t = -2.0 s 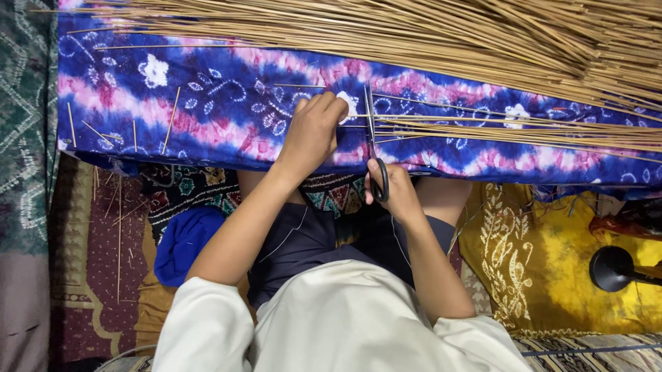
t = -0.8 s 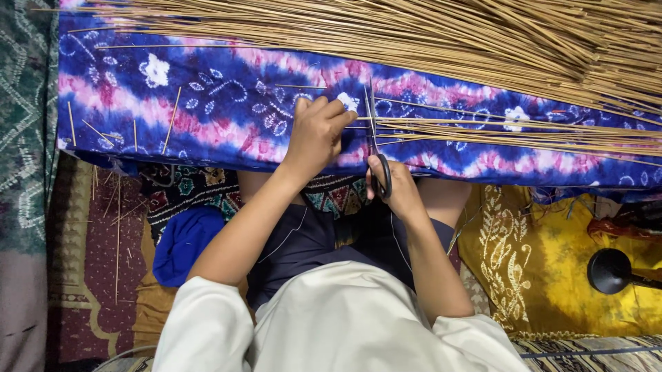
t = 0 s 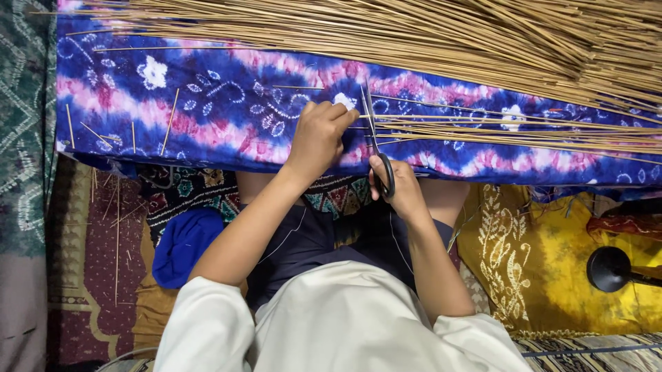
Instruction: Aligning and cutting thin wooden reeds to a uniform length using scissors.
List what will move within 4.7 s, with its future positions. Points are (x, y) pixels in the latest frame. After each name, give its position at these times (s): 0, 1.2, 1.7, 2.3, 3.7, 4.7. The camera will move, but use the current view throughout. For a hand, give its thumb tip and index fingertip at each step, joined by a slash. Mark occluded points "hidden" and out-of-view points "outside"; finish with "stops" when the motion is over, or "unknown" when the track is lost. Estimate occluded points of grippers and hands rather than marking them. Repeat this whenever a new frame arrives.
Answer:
black-handled scissors: (376, 149) (378, 171) (374, 166) (368, 156) (369, 150) (293, 107)
small bundle of thin reeds: (548, 133) (553, 136) (555, 137) (550, 136) (532, 136) (532, 136)
short reed offcut: (298, 87) (298, 87) (298, 87) (298, 87) (306, 90) (221, 90)
short reed offcut: hidden (311, 101) (311, 101) (311, 101) (316, 103) (216, 104)
left hand: (341, 127)/(356, 121) (342, 127)/(340, 123) (345, 123)/(342, 126) (345, 122)/(342, 130) (296, 109)/(297, 98) (213, 119)/(196, 105)
right hand: (373, 157)/(371, 185) (378, 178)/(375, 206) (374, 174)/(369, 204) (365, 167)/(365, 195) (362, 162)/(364, 187) (298, 133)/(319, 135)

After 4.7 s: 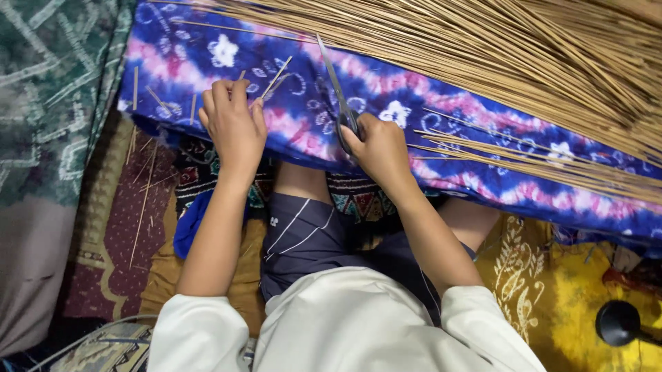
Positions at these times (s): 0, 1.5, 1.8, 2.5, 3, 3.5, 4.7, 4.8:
black-handled scissors: (343, 107) (248, 84) stops
small bundle of thin reeds: (569, 168) (589, 173) (588, 188) (581, 189) (559, 186) (423, 143) (342, 129) (338, 127)
short reed offcut: (275, 80) (261, 78) stops
short reed offcut: (269, 92) (221, 121) stops
left hand: (261, 106)/(249, 90) (462, 164)/(471, 147) (461, 186)/(464, 164) (487, 163)/(486, 162) (466, 162)/(460, 163) (399, 141)/(392, 137) (410, 143)/(403, 144) (412, 141)/(405, 142)
right hand: (343, 133)/(361, 139) (525, 174)/(527, 155) (528, 197)/(531, 166) (524, 193)/(528, 179) (518, 188)/(528, 182) (457, 145)/(472, 157) (588, 164)/(554, 143) (579, 160)/(557, 144)

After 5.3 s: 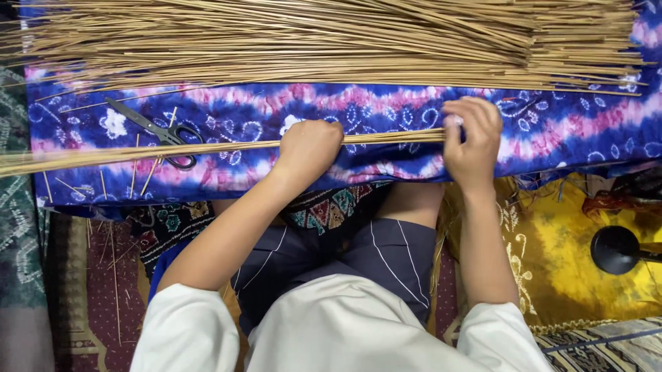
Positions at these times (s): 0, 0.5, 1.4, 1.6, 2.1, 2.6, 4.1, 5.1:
small bundle of thin reeds: (212, 148) (219, 107) (316, 44) (313, 46) (275, 52) (169, 118) (291, 129) (285, 137)
left hand: (328, 133)/(327, 138) (338, 153)/(322, 148) outside/(348, 17) outside/(361, 27) (275, 5)/(296, 64) (288, 128)/(305, 130) (332, 132)/(332, 122) (327, 130)/(324, 124)
right hand: (449, 117)/(442, 111) (409, 137)/(424, 139) (310, 110)/(322, 125) (306, 121)/(315, 128) (330, 112)/(346, 135) (398, 127)/(402, 124) (396, 133)/(395, 119) (388, 137)/(398, 126)

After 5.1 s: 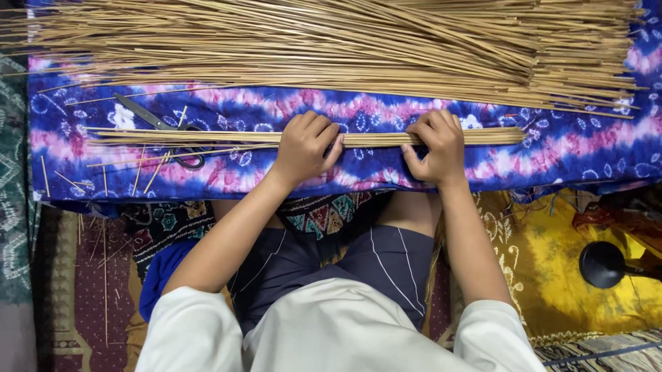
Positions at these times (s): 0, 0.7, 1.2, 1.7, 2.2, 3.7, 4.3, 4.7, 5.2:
single long reed: hidden (354, 94) (350, 90) (336, 92) (309, 115) (296, 107) (296, 115) (292, 114) (274, 117)
left hand: (343, 135)/(339, 129) (333, 54)/(331, 48) (315, 62)/(327, 48) (303, 121)/(286, 113) (313, 112)/(320, 108) (297, 106)/(305, 102) (321, 113)/(328, 110) stops
right hand: (400, 145)/(409, 135) (393, 67)/(395, 64) (421, 87)/(421, 83) (427, 96)/(406, 97) (399, 109)/(384, 110) (418, 106)/(399, 105) (415, 109)/(400, 108) (403, 109)/(396, 109) (399, 111)/(385, 111)

